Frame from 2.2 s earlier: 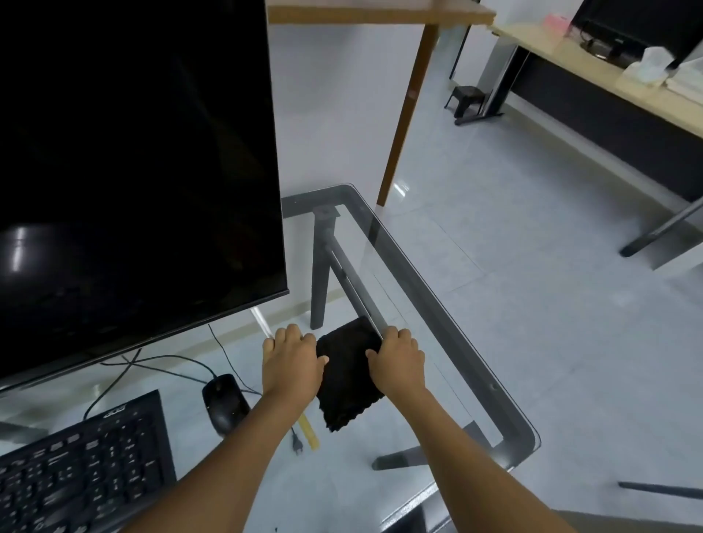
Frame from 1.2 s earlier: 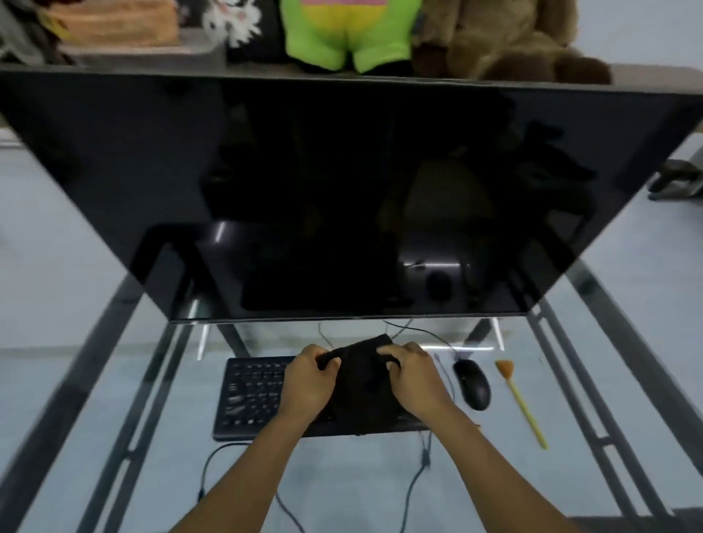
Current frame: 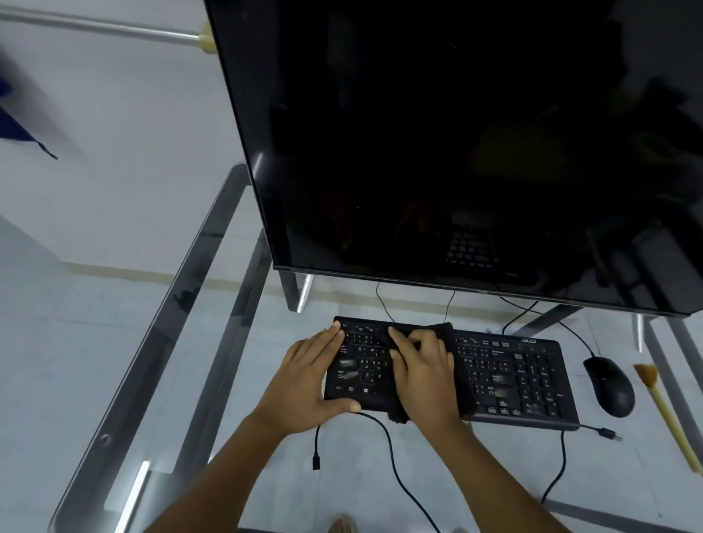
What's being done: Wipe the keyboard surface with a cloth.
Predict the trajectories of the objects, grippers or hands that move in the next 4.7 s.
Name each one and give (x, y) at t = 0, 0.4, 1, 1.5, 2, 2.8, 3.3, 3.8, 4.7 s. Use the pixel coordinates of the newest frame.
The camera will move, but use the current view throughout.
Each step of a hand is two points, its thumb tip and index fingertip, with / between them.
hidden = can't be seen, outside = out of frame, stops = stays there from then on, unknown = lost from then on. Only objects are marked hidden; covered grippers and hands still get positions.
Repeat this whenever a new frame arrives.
black cleaning cloth: (431, 371) (417, 381) (415, 387) (384, 372) (374, 374) (413, 406) (391, 403) (396, 409) (378, 370)
right hand: (397, 351)/(396, 330) (377, 364)/(373, 337) (374, 361)/(369, 354) (368, 337)/(366, 338) (344, 338)/(357, 348) (387, 406)/(370, 374) (355, 420)/(326, 394) (375, 397)/(357, 373) (365, 338)/(362, 328)

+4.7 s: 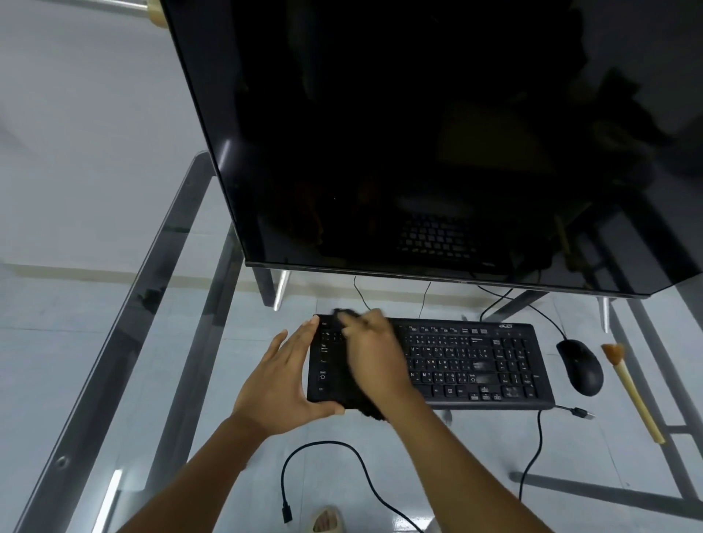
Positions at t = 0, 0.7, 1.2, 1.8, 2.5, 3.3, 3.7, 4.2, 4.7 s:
black cleaning cloth: (360, 365) (370, 363) (349, 384) (427, 440) (406, 421) (414, 373) (410, 377) (428, 421) (466, 446)
left hand: (349, 405)/(316, 316) (346, 408)/(315, 312) (343, 409)/(318, 316) (347, 357)/(339, 317) (369, 360)/(360, 324) (374, 367)/(359, 320) (367, 368)/(352, 323) (374, 369)/(357, 324) (438, 366)/(425, 321)
right hand: (346, 333)/(342, 323) (356, 331)/(354, 304) (313, 372)/(319, 367) (425, 399)/(421, 381) (399, 376)/(400, 353) (423, 323)/(419, 312) (377, 336)/(379, 346) (403, 371)/(423, 389) (480, 395)/(467, 381)

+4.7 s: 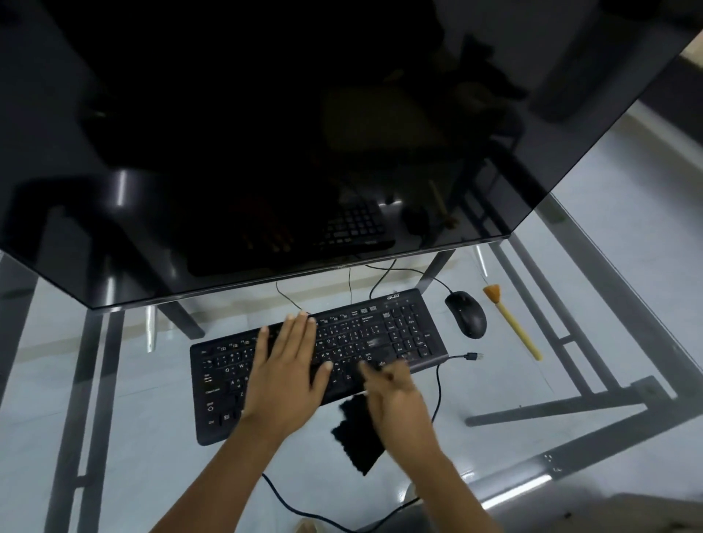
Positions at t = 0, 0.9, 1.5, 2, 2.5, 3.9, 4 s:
black cleaning cloth: (368, 426) (412, 392) (411, 355) (400, 338) (409, 361) (409, 334) (412, 331)
left hand: (328, 358)/(310, 317) (350, 360)/(329, 322) stops
right hand: (370, 374)/(362, 363) (413, 347)/(414, 329) (395, 317)/(390, 305) (388, 310)/(378, 301) (402, 330)/(389, 316) (393, 311)/(382, 291) (400, 305)/(395, 286)

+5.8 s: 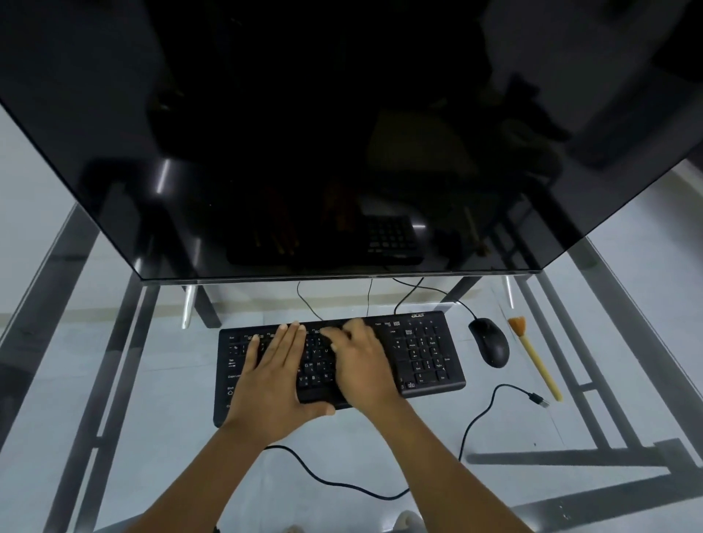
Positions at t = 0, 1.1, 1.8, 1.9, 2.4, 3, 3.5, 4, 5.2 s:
black cleaning cloth: (368, 365) (433, 379) (412, 356) (375, 369) (376, 388) (348, 372) (306, 374) (263, 365) (296, 379)
left hand: (337, 405)/(301, 329) (333, 404)/(295, 324) (337, 403)/(299, 325) (335, 404)/(299, 330) (336, 407)/(299, 324) (332, 408)/(298, 322) (252, 418)/(213, 327) (249, 418)/(212, 330) (245, 427)/(211, 332)
right hand: (342, 351)/(324, 326) (420, 359)/(415, 333) (405, 334)/(403, 312) (346, 363)/(335, 347) (358, 354)/(353, 344) (335, 341)/(327, 313) (279, 364)/(265, 340) (240, 351)/(228, 328) (246, 376)/(261, 382)

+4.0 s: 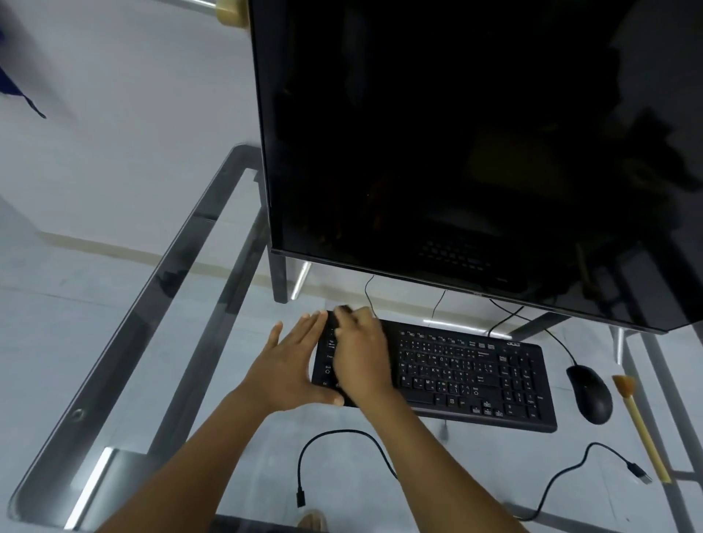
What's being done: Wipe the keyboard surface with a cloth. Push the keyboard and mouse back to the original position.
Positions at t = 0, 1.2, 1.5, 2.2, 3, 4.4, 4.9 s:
black cleaning cloth: (362, 354) (397, 376) (377, 363) (441, 395) (489, 409) outside (677, 456)
left hand: (348, 400)/(325, 309) (344, 407)/(324, 310) (344, 403)/(324, 309) (403, 382)/(404, 337) (437, 375)/(427, 341) outside (677, 437)/(671, 407)
right hand: (344, 335)/(337, 311) (353, 360)/(362, 369) (330, 335)/(350, 346) (435, 358)/(434, 338) (488, 374)/(481, 351) outside outside

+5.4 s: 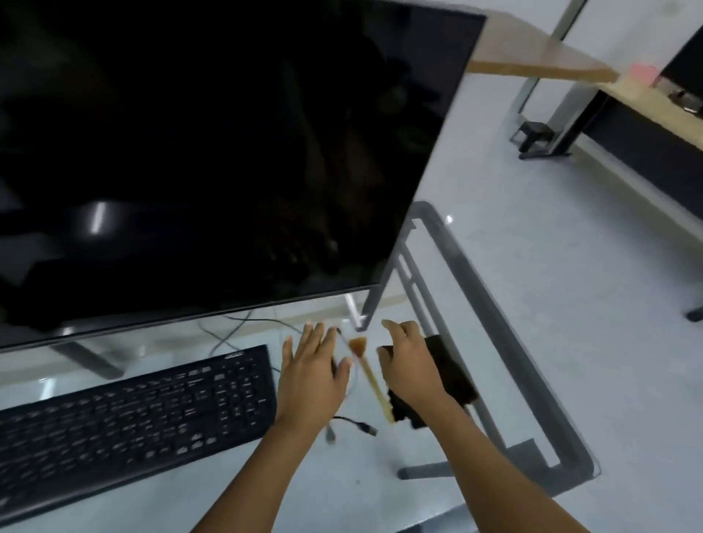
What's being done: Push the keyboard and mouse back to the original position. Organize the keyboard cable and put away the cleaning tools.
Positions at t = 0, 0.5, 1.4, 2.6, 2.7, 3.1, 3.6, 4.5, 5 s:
black keyboard: (126, 429) (141, 424) (134, 398) (102, 382) stops
black wired mouse: (310, 373) (310, 373) (310, 373) (285, 335) (281, 325) (280, 323) (275, 341) stops
black USB cable: (349, 421) (349, 421) (349, 421) (349, 421) (349, 421) (349, 421) (349, 421) (10, 345) outside
left hand: (346, 355)/(332, 327) (1, 461)/outside outside (142, 413)/(152, 394) (142, 415)/(152, 393) (141, 419)/(152, 387) (24, 519)/(44, 489) outside unknown
right hand: (382, 345)/(385, 320) (211, 391)/(219, 358) (240, 378)/(253, 366) (283, 345)/(285, 325) (279, 336)/(281, 315) (276, 333)/(285, 311) (126, 434)/(134, 395) outside unknown

